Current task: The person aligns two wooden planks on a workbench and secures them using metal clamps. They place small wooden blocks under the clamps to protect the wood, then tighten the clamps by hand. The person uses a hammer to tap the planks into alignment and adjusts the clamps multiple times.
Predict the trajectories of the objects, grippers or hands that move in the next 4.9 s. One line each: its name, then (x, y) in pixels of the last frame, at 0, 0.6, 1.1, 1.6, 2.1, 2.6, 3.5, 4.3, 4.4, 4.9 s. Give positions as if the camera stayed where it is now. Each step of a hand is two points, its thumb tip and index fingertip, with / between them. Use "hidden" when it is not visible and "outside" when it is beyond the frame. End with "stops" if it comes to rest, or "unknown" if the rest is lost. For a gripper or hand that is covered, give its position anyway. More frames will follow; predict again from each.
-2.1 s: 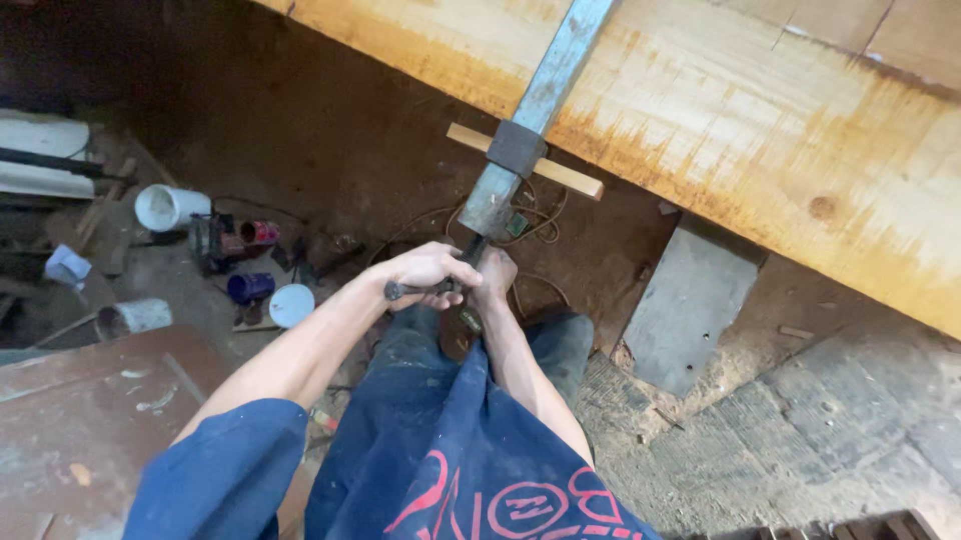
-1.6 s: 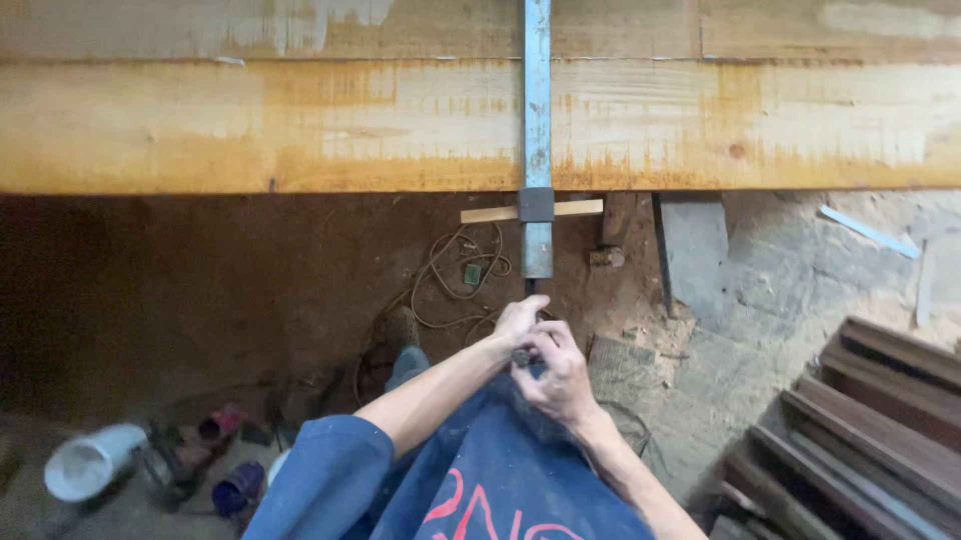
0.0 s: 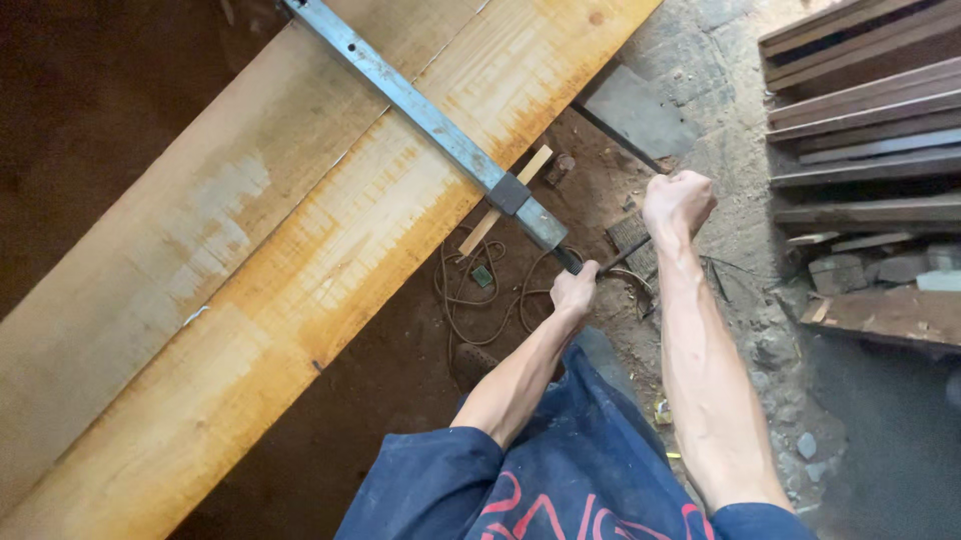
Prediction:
hatchet with wooden handle: hidden hidden hidden hidden (435, 502) (435, 502) outside (368, 297) (389, 230) outside
screw handle of blue bar clamp: (619, 256) (607, 249) (580, 286) (567, 270) stops
left hand: (591, 265)/(586, 279) (574, 265)/(554, 272) (487, 410)/(494, 400) (489, 486)/(497, 469) (440, 539)/(440, 525) (440, 493)/(436, 481) (433, 532)/(434, 525) (334, 313)/(321, 310) (363, 239)/(342, 227) (406, 169)/(359, 150)
right hand: (665, 183)/(662, 196) (624, 192)/(633, 204) (576, 310)/(574, 301) (520, 334)/(515, 318) (355, 455)/(348, 445) (416, 482)/(412, 480) (409, 518)/(404, 515) (421, 372)/(389, 317) (443, 305)/(414, 250) outside

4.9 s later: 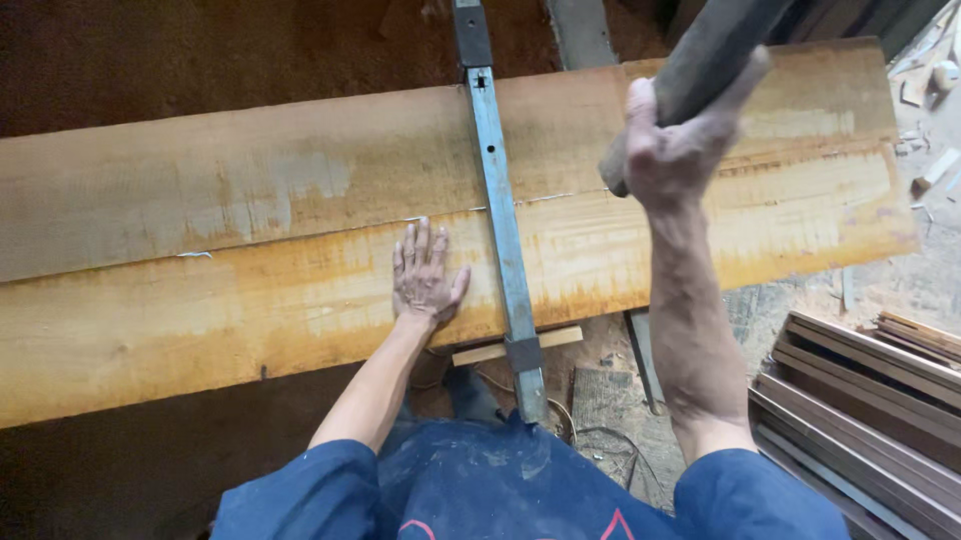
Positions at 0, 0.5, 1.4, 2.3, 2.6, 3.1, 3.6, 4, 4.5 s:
hatchet with wooden handle: (706, 60) (552, 144) (578, 395) (538, 267) (508, 214) (491, 201) (494, 179) (452, 262) (448, 251)
left hand: (465, 275)/(440, 233) (463, 267)/(441, 229) (533, 222)/(545, 192) (478, 129)/(485, 90) (470, 123)/(486, 83) (418, 153)/(413, 108) (401, 164)/(397, 122) (406, 156)/(402, 115) (405, 155)/(402, 114)
right hand: (645, 105)/(714, 60) (544, 208)/(552, 194) (502, 417)/(549, 414) (479, 291)/(510, 300) (463, 247)/(507, 240) (457, 232)/(495, 223) (457, 218)/(495, 207) (419, 294)/(451, 283) (423, 296)/(452, 276)

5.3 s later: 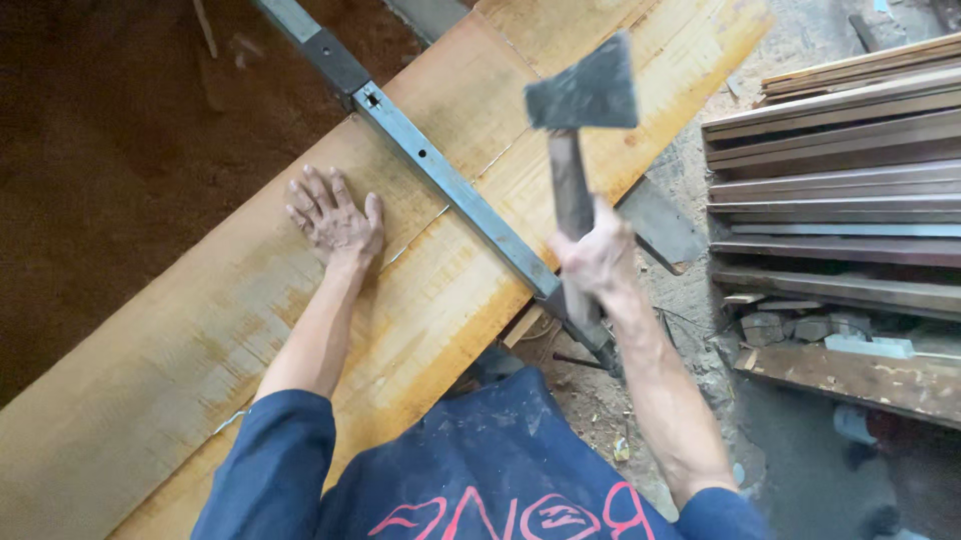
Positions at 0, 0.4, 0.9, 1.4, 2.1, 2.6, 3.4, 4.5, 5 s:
hatchet with wooden handle: (571, 172) (546, 159) (527, 189) (413, 309) (389, 349) stops
screw handle of blue bar clamp: (583, 361) (583, 361) (583, 361) (583, 361) (605, 360) (600, 363) (618, 352) (619, 354) (602, 366)
left hand: (374, 199)/(330, 170) (375, 194)/(330, 164) (376, 197)/(333, 169) (247, 209)/(246, 191) (570, 284)/(562, 270) (612, 311)/(591, 298) (607, 382)/(590, 349) (620, 386)/(595, 382) (600, 345)/(629, 368)
right hand: (554, 229)/(575, 205) (552, 203)/(562, 186) (539, 236)/(543, 228) (424, 354)/(422, 335) (564, 354)/(564, 338) (621, 379)/(626, 364) (683, 346)/(685, 345) (666, 296)/(662, 306) (652, 301)/(650, 309)

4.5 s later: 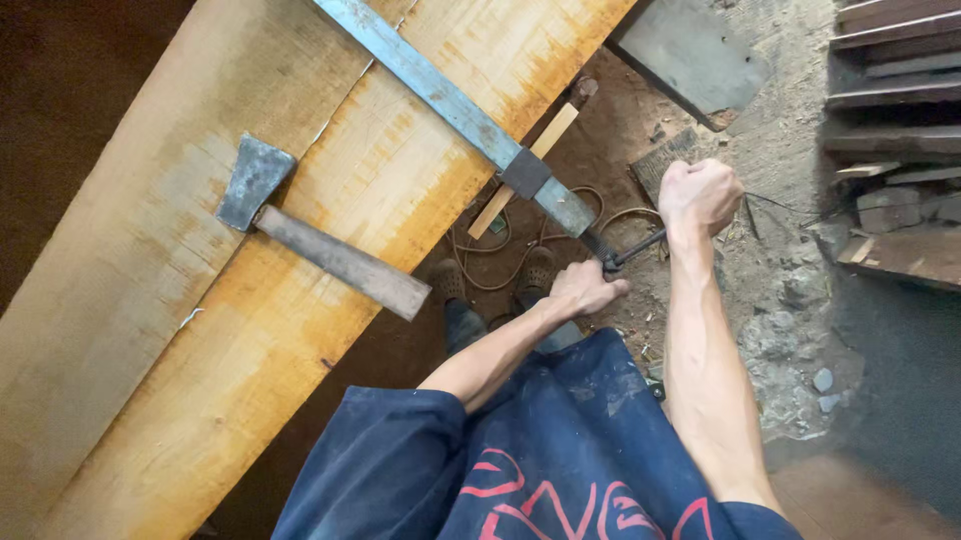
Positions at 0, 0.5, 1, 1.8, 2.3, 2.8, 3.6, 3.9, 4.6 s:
hatchet with wooden handle: (312, 245) (312, 245) (312, 245) (312, 245) (312, 245) (312, 245) (309, 284) (272, 313) (217, 325)
screw handle of blue bar clamp: (637, 247) (616, 262) (623, 267) (625, 259) (632, 238) (616, 256) stops
left hand: (624, 285)/(600, 280) (612, 237)/(648, 264) (590, 235)/(636, 245) (576, 231)/(637, 237) (556, 251)/(571, 264) (476, 268)/(477, 263) (358, 447)/(356, 440) (175, 417)/(170, 412) (98, 303)/(77, 298)
right hand: (690, 166)/(685, 181) (667, 175)/(668, 187) (675, 164)/(676, 186) (640, 167)/(639, 183) (663, 156)/(660, 161) (527, 252)/(537, 238) (358, 311)/(369, 300) (260, 314)/(265, 294) (273, 348)/(272, 304)

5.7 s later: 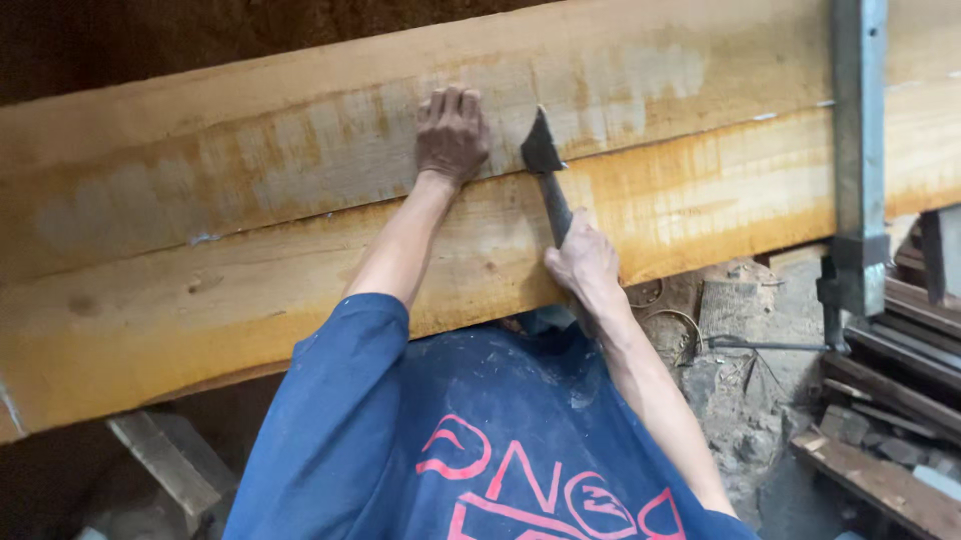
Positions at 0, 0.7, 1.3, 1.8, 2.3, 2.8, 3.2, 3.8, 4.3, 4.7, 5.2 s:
hatchet with wooden handle: (556, 202) (550, 204) (549, 194) (539, 210) (472, 206) stops
left hand: (478, 120)/(470, 105) (483, 222)/(476, 188) (493, 214)/(488, 191) (489, 218)/(484, 190) (423, 228)/(412, 223) (416, 350)/(415, 348) (430, 415)/(424, 417) (397, 476)/(405, 472) (441, 511)/(459, 487) outside outside
right hand: (556, 250)/(577, 223) (536, 242)/(542, 233) (546, 242)/(567, 232) (532, 251)/(553, 225) (511, 203)/(520, 202) (512, 235)/(515, 245) (487, 254)/(499, 261) (317, 495)/(318, 487) outside outside/(255, 538) outside

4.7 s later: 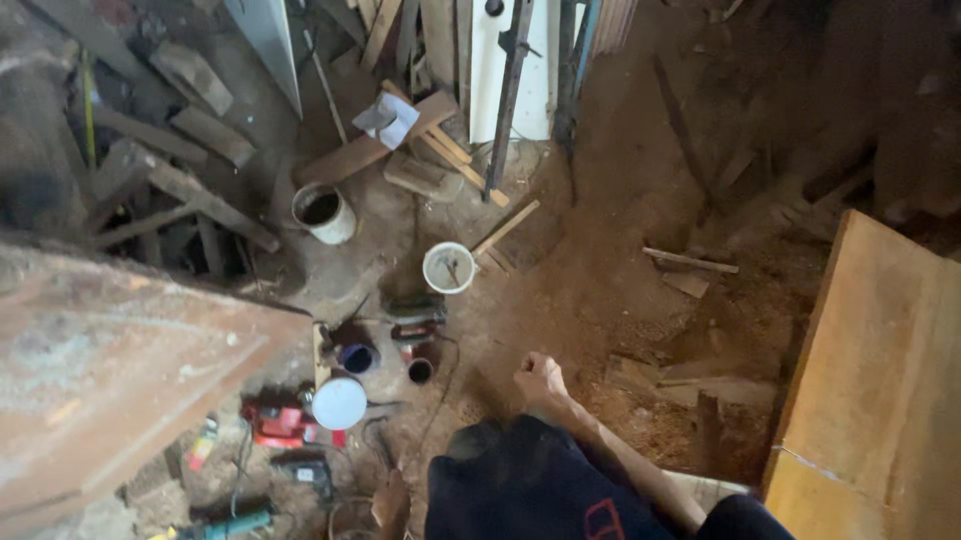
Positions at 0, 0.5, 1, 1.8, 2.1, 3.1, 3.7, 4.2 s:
dark steel bar clamp: (508, 98) (508, 98) (508, 98) outside (504, 5) (330, 470) outside outside
left hand: (397, 447)/(397, 468) (419, 324)/(433, 344) (486, 233)/(493, 245) (532, 166)/(527, 179) (528, 119)/(524, 134) (465, 299)/(445, 340) (475, 468)/(459, 501) outside
right hand: (523, 374)/(527, 373) (522, 291)/(525, 291) (570, 118)/(575, 116) (525, 3)/outside (493, 52)/(499, 50) (449, 398)/(401, 424) (478, 370)/(448, 384) outside

